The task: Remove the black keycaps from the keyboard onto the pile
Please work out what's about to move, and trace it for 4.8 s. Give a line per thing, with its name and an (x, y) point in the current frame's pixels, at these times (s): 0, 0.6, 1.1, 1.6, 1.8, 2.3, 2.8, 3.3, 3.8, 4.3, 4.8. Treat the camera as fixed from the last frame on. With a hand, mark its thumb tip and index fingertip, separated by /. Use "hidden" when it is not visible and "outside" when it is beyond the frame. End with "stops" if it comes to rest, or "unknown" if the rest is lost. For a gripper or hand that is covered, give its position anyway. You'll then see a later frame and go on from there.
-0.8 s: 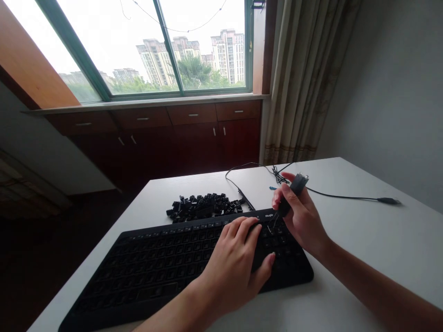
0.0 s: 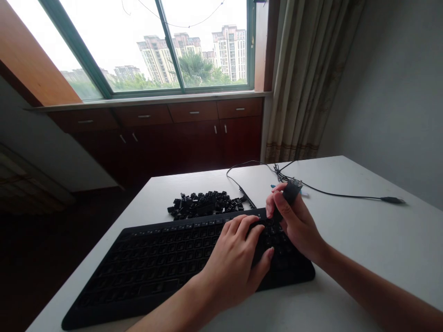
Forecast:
dark wire keycap puller: (285, 201) (278, 195) (273, 195) (267, 197) (269, 199) (267, 206) (260, 202) (276, 212) (291, 209) (286, 203) (286, 200)
black keycap: hidden hidden hidden hidden hidden hidden hidden hidden (266, 231) (236, 235) hidden
left hand: (270, 252)/(268, 229) (269, 252)/(268, 228) (269, 251)/(267, 229) (270, 251)/(266, 228) (269, 252)/(267, 227) (274, 238)/(276, 211) (272, 235)/(276, 214) (274, 241)/(280, 208) (274, 237)/(273, 217) (255, 244)/(245, 238) (227, 201)/(226, 203)
right hand: (278, 195)/(275, 194) (268, 196)/(271, 204) (263, 202)/(261, 201) (262, 210)/(255, 202) (264, 212)/(258, 203) (261, 216)/(259, 216) (248, 201)/(250, 212) (258, 206)/(264, 224) (279, 198)/(281, 221) (277, 186)/(285, 211) (274, 187)/(284, 211)

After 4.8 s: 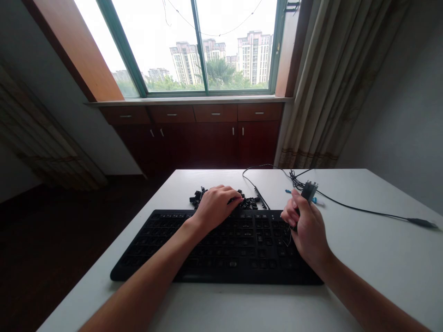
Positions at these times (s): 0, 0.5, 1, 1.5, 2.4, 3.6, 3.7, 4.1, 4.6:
dark wire keycap puller: (302, 204) (313, 197) (306, 199) (303, 201) (302, 213) (319, 200) (317, 199) (319, 195) (310, 194)
black keycap: hidden hidden hidden hidden hidden (267, 210) (256, 201) (246, 198) hidden
left hand: (243, 198)/(241, 199) (274, 227)/(276, 222) (287, 249)/(291, 240) (286, 249)/(292, 240) (296, 243)/(305, 220) (271, 215)/(270, 210) (259, 205)/(261, 201) (250, 201)/(249, 200) (299, 244)/(297, 230)
right hand: (292, 190)/(299, 214) (302, 183)/(307, 205) (296, 187)/(301, 209) (291, 193)/(294, 215) (286, 207)/(288, 222) (328, 181)/(315, 200) (323, 181)/(312, 200) (319, 178)/(314, 197) (304, 180)/(305, 201)

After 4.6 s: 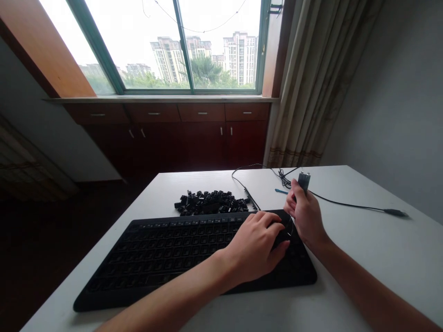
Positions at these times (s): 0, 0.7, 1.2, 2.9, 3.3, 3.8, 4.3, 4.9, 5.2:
dark wire keycap puller: (300, 193) (294, 196) (298, 196) (296, 196) (307, 199) (312, 199) (313, 200) (309, 205) (316, 197)
left hand: (290, 244)/(288, 230) (287, 244)/(288, 231) (288, 244)/(288, 230) (286, 239)/(293, 222) (286, 236)/(292, 220) (288, 238)/(291, 221) (288, 237)/(291, 225) (284, 239)/(291, 225) (287, 234)/(290, 230)
right hand: (293, 179)/(295, 201) (286, 188)/(285, 209) (292, 181)/(292, 205) (286, 192)/(285, 206) (299, 190)/(294, 212) (305, 191)/(297, 212) (304, 193)/(297, 214) (296, 201)/(292, 224) (314, 185)/(304, 205)

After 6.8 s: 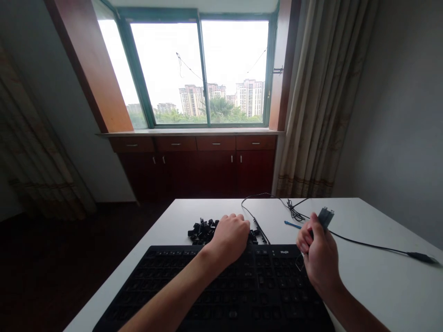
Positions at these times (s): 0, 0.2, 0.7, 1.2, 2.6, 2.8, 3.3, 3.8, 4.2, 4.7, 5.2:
dark wire keycap puller: (316, 231) (317, 221) (321, 230) (321, 229) (300, 252) (306, 250) (318, 260) (317, 255) (317, 238) (316, 235) (319, 241)
left hand: (250, 227)/(248, 235) (281, 249)/(280, 241) (318, 314)/(312, 278) (320, 323)/(312, 283) (307, 284)/(314, 259) (306, 284)/(313, 257) (310, 298)/(314, 251) (312, 293)/(317, 255) (309, 280)/(309, 258) (309, 280)/(309, 256) (323, 303)/(314, 254)
right hand: (313, 214)/(309, 235) (309, 207)/(311, 230) (314, 217)/(316, 242) (313, 216)/(315, 240) (282, 244)/(300, 263) (286, 242)/(302, 263) (297, 247)/(307, 268) (298, 246)/(304, 264) (308, 226)/(306, 248) (310, 225)/(307, 247) (306, 237)/(308, 258)

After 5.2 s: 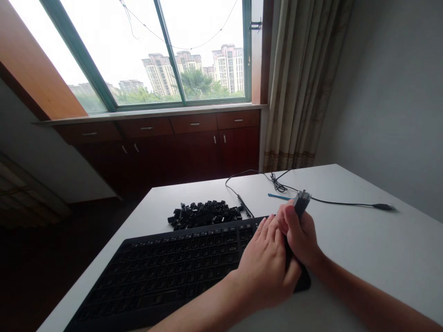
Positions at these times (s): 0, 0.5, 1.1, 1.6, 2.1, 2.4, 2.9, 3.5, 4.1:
dark wire keycap puller: (298, 208) (308, 212) (309, 200) (311, 196) (307, 196) (306, 196) stops
long black keycap: hidden hidden (287, 240) (291, 247) (276, 223) (235, 205) (224, 211) hidden hidden
left hand: (301, 260)/(294, 220) (318, 287)/(295, 214) (300, 263)/(294, 241) (295, 253)/(294, 245) (282, 230)/(282, 222) (238, 207)/(240, 206) (227, 212)/(228, 212) (225, 214)/(225, 213) (224, 214)/(224, 214)
right hand: (285, 207)/(288, 225) (299, 209)/(295, 227) (308, 192)/(298, 214) (314, 182)/(304, 203) (313, 182)/(301, 202) (309, 183)/(299, 203) stops

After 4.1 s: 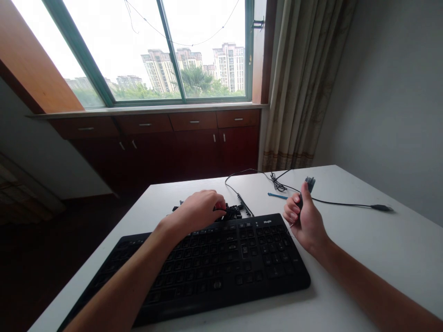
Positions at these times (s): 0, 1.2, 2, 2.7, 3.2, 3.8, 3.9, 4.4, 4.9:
left hand: (224, 212)/(223, 212) (299, 261)/(291, 239) (302, 279)/(290, 242) (302, 278)/(290, 241) (301, 279)/(290, 241) (302, 279)/(290, 240) (302, 279)/(290, 240) (302, 278)/(290, 238) (301, 277)/(277, 228)

